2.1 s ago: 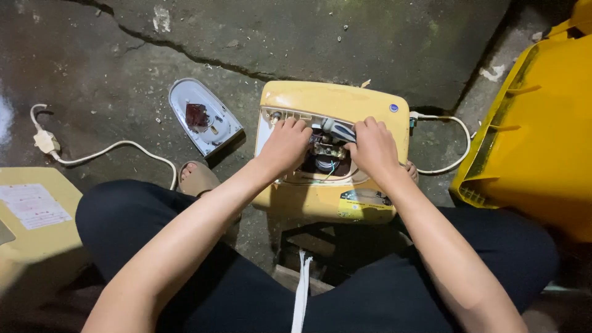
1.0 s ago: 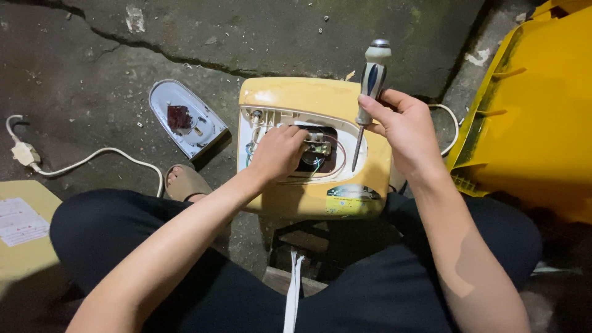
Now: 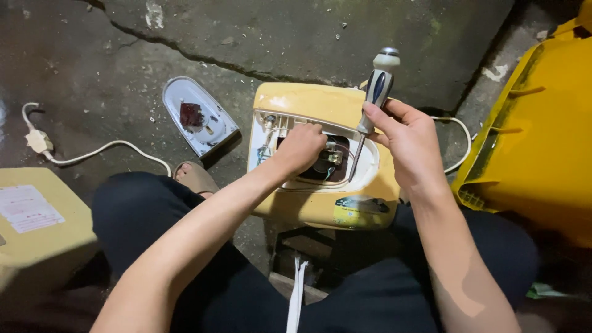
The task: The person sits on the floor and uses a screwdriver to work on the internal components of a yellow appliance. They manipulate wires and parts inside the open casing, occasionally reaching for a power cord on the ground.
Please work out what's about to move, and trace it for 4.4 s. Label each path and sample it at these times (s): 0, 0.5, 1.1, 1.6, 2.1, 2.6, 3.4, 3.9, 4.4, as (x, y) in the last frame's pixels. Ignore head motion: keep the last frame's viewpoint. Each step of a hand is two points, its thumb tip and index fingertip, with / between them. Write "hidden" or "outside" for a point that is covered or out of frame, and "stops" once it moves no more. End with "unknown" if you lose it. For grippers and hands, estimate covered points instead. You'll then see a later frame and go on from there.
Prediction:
screwdriver with grey and blue handle: (372, 111) (371, 112) (375, 110) (381, 97) (387, 88) (386, 89) (381, 90) (389, 90) (390, 91)
thin reddish-brown wire with connectors: (350, 160) (349, 159) (351, 160) (354, 163) (355, 164) (351, 162) (352, 161) (351, 161) (370, 35)
left hand: (323, 140)/(321, 143) (321, 142)/(319, 143) (322, 141)/(321, 141) (310, 107)/(313, 100) (327, 131)/(322, 130) (331, 142)/(325, 139) (325, 140)/(324, 141) (324, 139)/(321, 138) (299, 43)/(298, 35)
right hand: (363, 106)/(370, 99) (363, 108)/(370, 100) (368, 107)/(375, 99) (372, 90)/(375, 88) (388, 84)/(380, 81) (384, 85)/(377, 82) (380, 87)/(372, 85) (389, 86)/(380, 84) (388, 89)/(379, 88)

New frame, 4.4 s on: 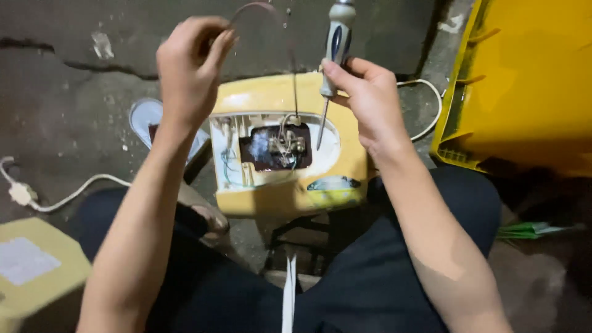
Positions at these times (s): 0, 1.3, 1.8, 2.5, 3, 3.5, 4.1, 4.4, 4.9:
screwdriver with grey and blue handle: (333, 69) (276, 112) (313, 102) (319, 95) (325, 79) (325, 88) (315, 95) (310, 98) (319, 87)
thin reddish-brown wire with connectors: (278, 17) (96, 50) (91, 63) (86, 67) (104, 97) (119, 121) stops
left hand: (230, 37)/(227, 29) (40, 31)/(57, 26) (42, 84)/(34, 78) (63, 97)/(61, 98) (156, 86)/(151, 84) (270, 152)/(273, 133) (282, 144)/(281, 133) (286, 144)/(285, 133) (287, 136)/(288, 131)
right hand: (329, 67)/(323, 68) (263, 116)/(267, 108) (306, 100)/(307, 101) (312, 91)/(310, 92) (319, 75)/(317, 73) (311, 87)/(323, 79) (298, 101)/(312, 83) (292, 101)/(310, 84) (304, 91)/(321, 76)

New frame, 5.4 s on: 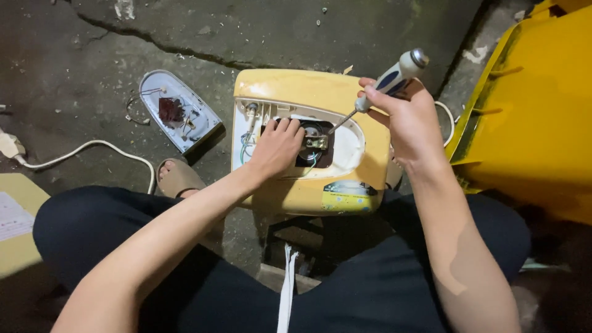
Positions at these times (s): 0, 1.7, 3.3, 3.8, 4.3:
screwdriver with grey and blue handle: (377, 93) (308, 108) hidden hidden hidden
left hand: (298, 139)/(295, 132) (94, 156)/(76, 153) unknown
right hand: (362, 89)/(379, 82) (293, 101)/(299, 108) unknown

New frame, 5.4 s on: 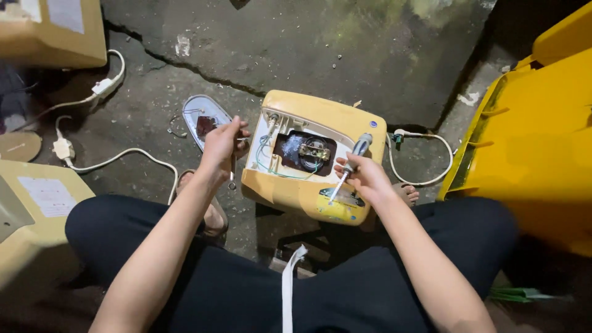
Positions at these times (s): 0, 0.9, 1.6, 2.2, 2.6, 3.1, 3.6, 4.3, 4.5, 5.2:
screwdriver with grey and blue handle: (350, 166) (332, 145) (333, 139) (325, 137) (323, 139) (311, 137) stops
small metal wrench: (233, 166) (264, 168) (285, 157) (287, 159) (286, 163) (288, 165) (286, 177) (340, 155) (337, 149) (328, 147)
left hand: (236, 116)/(244, 124) (273, 138)/(278, 143) (293, 148)/(295, 148) (292, 150)/(293, 148) (292, 150)/(294, 148) (292, 150)/(295, 149) (293, 142)/(298, 143) (309, 146)/(310, 141) (311, 142)/(310, 139) (292, 138)/(294, 135)
right hand: (349, 151)/(347, 157) (356, 142)/(352, 151) (357, 145)/(349, 152) (354, 144)/(350, 152) (358, 139)/(350, 149) (349, 133)/(340, 140) (326, 146)/(324, 153) (346, 154)/(349, 159) (343, 153)/(348, 156) (345, 141)/(343, 146)

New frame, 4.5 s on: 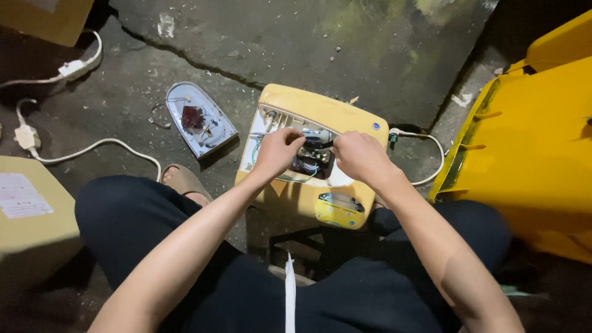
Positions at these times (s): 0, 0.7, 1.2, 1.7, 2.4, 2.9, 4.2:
left hand: (305, 141)/(304, 137) (286, 137)/(288, 134) (277, 142)/(279, 139) (283, 141)/(285, 138) (286, 140)/(288, 138) (296, 141)/(296, 138) (301, 149)/(303, 145)

